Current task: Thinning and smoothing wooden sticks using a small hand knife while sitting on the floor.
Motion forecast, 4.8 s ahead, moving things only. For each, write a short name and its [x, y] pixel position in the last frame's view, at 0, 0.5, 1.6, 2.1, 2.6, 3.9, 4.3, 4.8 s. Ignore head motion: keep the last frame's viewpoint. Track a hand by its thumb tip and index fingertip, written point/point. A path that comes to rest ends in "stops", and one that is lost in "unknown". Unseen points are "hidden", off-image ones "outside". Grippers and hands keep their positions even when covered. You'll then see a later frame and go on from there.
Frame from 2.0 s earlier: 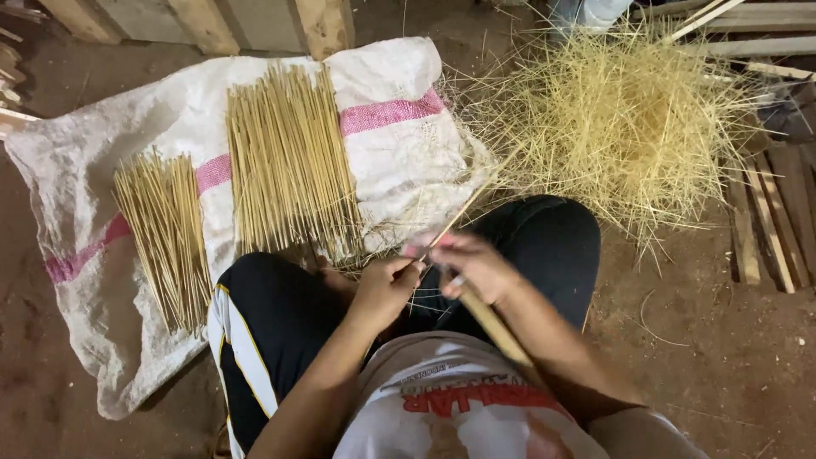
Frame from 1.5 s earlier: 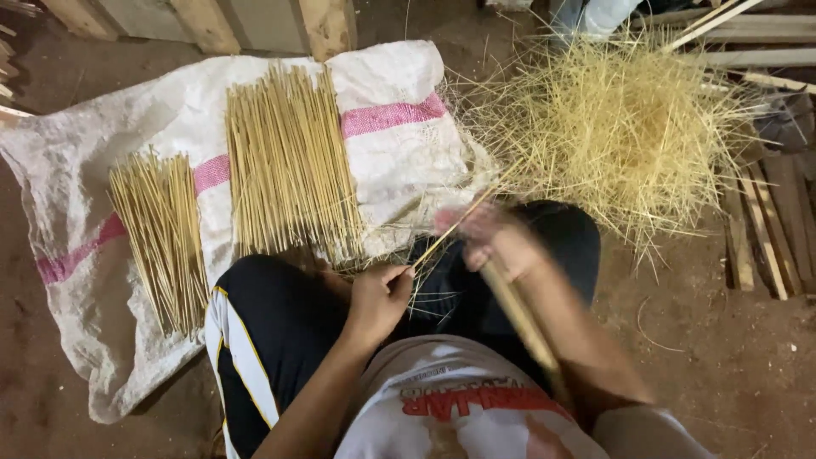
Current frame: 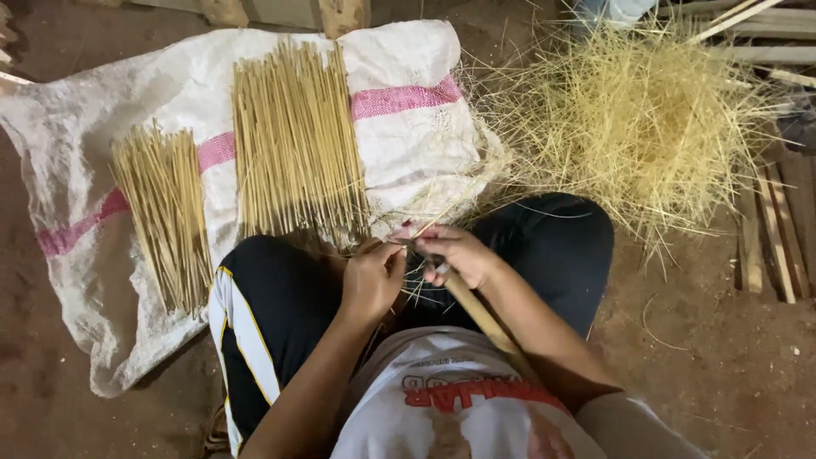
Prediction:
small knife with long wooden handle: [479, 314] [552, 278] [326, 268] [379, 253] [382, 251] [463, 244] [487, 264] [517, 309]
thin wooden stick: [405, 252] [429, 228] [192, 250] hidden hidden hidden hidden hidden
pink and white cloth finger guard: [407, 233] [499, 168] [212, 219] [270, 197] [282, 204] [393, 160] [410, 173] [454, 200]
left hand: [402, 253]/[404, 250] [367, 282]/[369, 278] [199, 280]/[202, 280] [206, 264]/[197, 274] [203, 176]/[195, 149] [338, 191]/[323, 174] [331, 172]/[330, 171] [405, 260]/[405, 255]
right hand: [419, 241]/[421, 239] [519, 173]/[526, 174] [212, 211]/[210, 216] [275, 188]/[264, 193] [293, 193]/[280, 199] [407, 159]/[408, 155] [431, 174]/[421, 170] [456, 205]/[459, 203]

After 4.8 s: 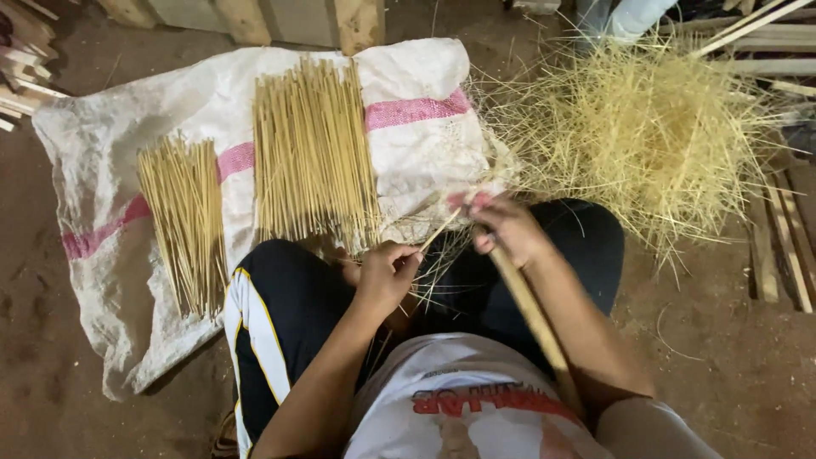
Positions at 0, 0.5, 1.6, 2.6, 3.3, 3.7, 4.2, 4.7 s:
small knife with long wooden handle: [528, 306] [558, 291] [534, 298] [505, 323] [496, 323] [504, 322] [562, 289] [564, 288]
thin wooden stick: [436, 235] [453, 233] [448, 223] [453, 227] [431, 245] [450, 234] [455, 230] [451, 242]
pink and white cloth finger guard: [467, 200] [501, 183] [453, 205] [423, 250] [417, 246] [423, 243] [507, 173] [502, 183]
left hand: [418, 258]/[419, 253] [408, 286]/[409, 272] [405, 277]/[410, 271] [418, 273]/[418, 268] [413, 273]/[413, 268] [416, 277]/[413, 272] [409, 286]/[403, 280] [398, 292]/[396, 288]
right hand: [469, 205]/[471, 203] [513, 185]/[523, 189] [473, 206]/[473, 205] [433, 248]/[433, 244] [435, 251]/[433, 247] [439, 240]/[427, 240] [525, 183]/[517, 175] [520, 186]/[517, 179]

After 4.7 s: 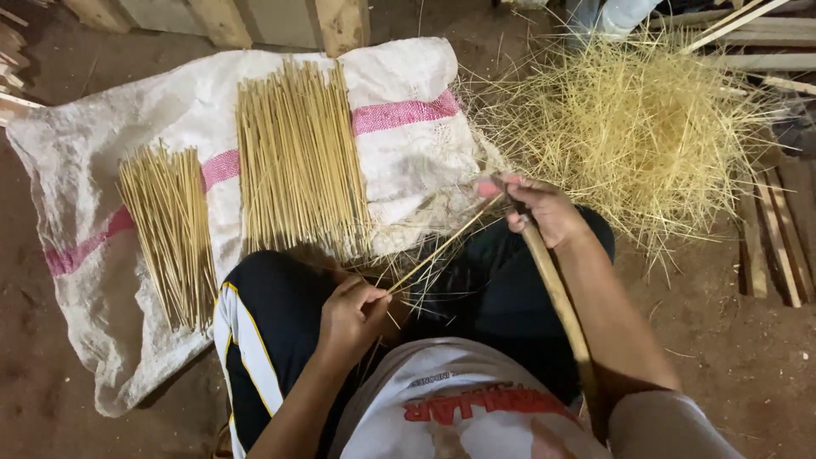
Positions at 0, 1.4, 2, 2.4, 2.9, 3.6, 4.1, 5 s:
small knife with long wooden handle: [557, 291] [543, 301] [546, 301] [521, 315] [559, 290] [497, 327] [489, 330] [521, 309]
thin wooden stick: [442, 246] [442, 232] [448, 221] [463, 221] [454, 231] [444, 238] [443, 239] [441, 248]
pink and white cloth finger guard: [493, 186] [489, 197] [495, 190] [466, 212] [501, 176] [422, 251] [413, 259] [455, 222]
left hand: [390, 298]/[388, 294] [408, 263]/[418, 256] [325, 249]/[358, 250] [421, 262]/[421, 256] [412, 272]/[416, 268] [413, 281]/[415, 282] [410, 286]/[416, 275] [409, 286]/[414, 278]
right hand: [511, 189]/[509, 182] [507, 201]/[506, 197] [513, 204]/[517, 201] [472, 221]/[471, 217] [523, 183]/[524, 182] [450, 249]/[450, 245] [431, 264]/[425, 259] [470, 216]/[462, 217]

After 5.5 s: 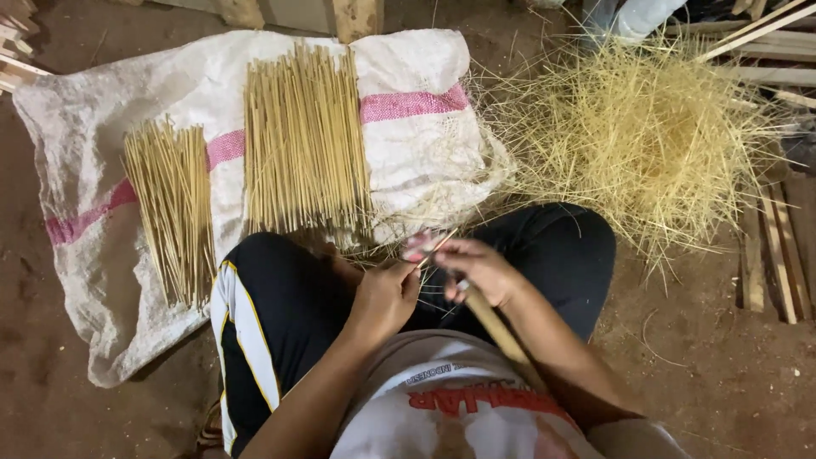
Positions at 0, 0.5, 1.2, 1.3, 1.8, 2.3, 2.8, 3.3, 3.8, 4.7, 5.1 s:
small knife with long wooden handle: [493, 326] [538, 311] [493, 334] [523, 318] [489, 329] [539, 307] [555, 285] [513, 304] [490, 289] [337, 239] [395, 187]
thin wooden stick: [428, 255] [427, 223] [448, 240] [453, 241] [433, 246] [429, 257] [429, 241] [396, 245] [382, 248] [209, 217] hidden
pink and white cloth finger guard: [420, 247] [477, 207] [416, 258] [446, 232] [412, 250] [467, 213] [508, 178] [421, 206] [410, 209] stops
left hand: [417, 273]/[419, 268] [390, 243]/[387, 235] [412, 286]/[416, 284] [407, 292]/[408, 290] [411, 273]/[417, 272] [367, 309]/[368, 309] [368, 292]/[373, 292] [382, 268]/[381, 268] [380, 258]/[379, 257] [212, 245]/[208, 250] [245, 208]/[241, 214]
right hand: [440, 256]/[435, 253] [524, 176]/[495, 195] [428, 258]/[426, 260] [469, 231]/[466, 235] [432, 260]/[430, 257] [488, 220]/[484, 219] [528, 185]/[527, 180] [466, 213]/[457, 206] [428, 206]/[424, 204] [234, 182]/[235, 180] [392, 97]/[401, 86]

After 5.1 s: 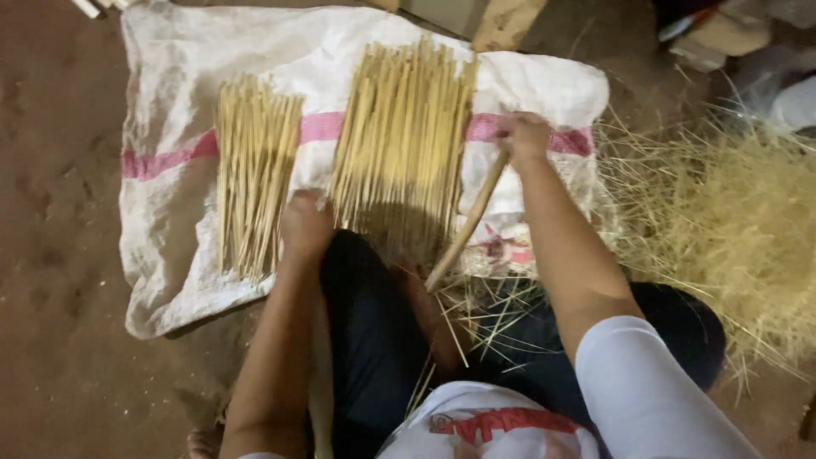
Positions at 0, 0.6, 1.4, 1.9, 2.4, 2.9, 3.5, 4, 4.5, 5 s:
small knife with long wooden handle: [474, 214] [500, 203] [536, 222] stops
pink and white cloth finger guard: [506, 250] [510, 248] [547, 274] [585, 287] [583, 295] [581, 288] [606, 301] [560, 342] [580, 388] [578, 391]
left hand: [324, 203]/[317, 207] [509, 256]/[503, 250] [541, 264]/[535, 245] [553, 294]/[553, 277] [560, 296]/[555, 301] [539, 295]/[535, 280] [552, 290]/[549, 300] [544, 319]/[538, 318] [559, 348]/[572, 328] [570, 352]/[576, 346]
right hand: [499, 121]/[511, 112] [586, 168]/[590, 174] [539, 308]/[537, 280] [552, 317]/[547, 319] [578, 333]/[562, 296] [605, 297]/[601, 342] [618, 293]/[606, 305] [536, 355]/[571, 372] [565, 400]/[570, 415] [553, 402]/[554, 411]

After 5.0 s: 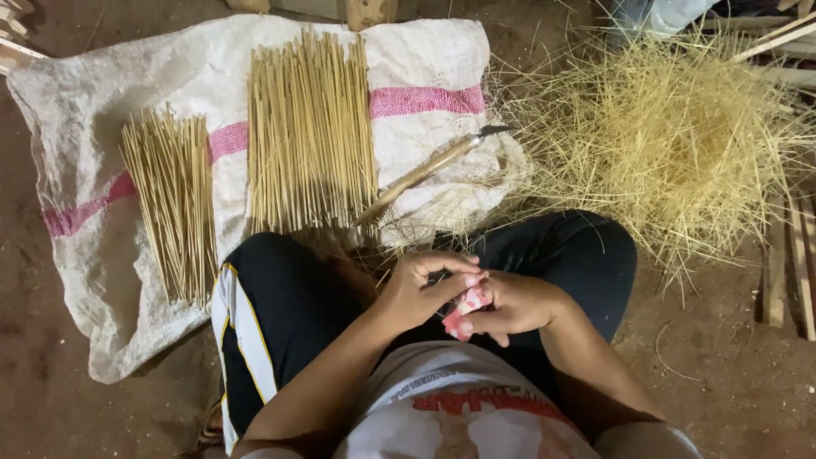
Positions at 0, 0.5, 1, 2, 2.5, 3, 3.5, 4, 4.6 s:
small knife with long wooden handle: [426, 170] [426, 170] [426, 170] [436, 167] [501, 222] [593, 262] [538, 315] [544, 327] [566, 307]
thin wooden stick: hidden hidden hidden hidden hidden hidden hidden [507, 225] [462, 256]
pink and white cloth finger guard: [467, 307] [476, 312] [462, 277] [494, 190] [502, 183] [601, 167] [495, 219] [509, 221] [518, 200]
left hand: [472, 279]/[477, 272] [467, 279]/[474, 276] [465, 258]/[455, 235] [396, 196]/[389, 198] [487, 266]/[480, 282] [348, 193]/[332, 186] [347, 189]/[341, 184] [431, 304]/[426, 285] [402, 314]/[405, 305]
right hand: [460, 326]/[466, 335] [477, 325]/[492, 332] [477, 286]/[461, 292] [541, 195]/[521, 213] [531, 165]/[522, 160] [602, 144]/[601, 184] [504, 228]/[494, 214] [508, 231]/[497, 217] [525, 201]/[523, 197]

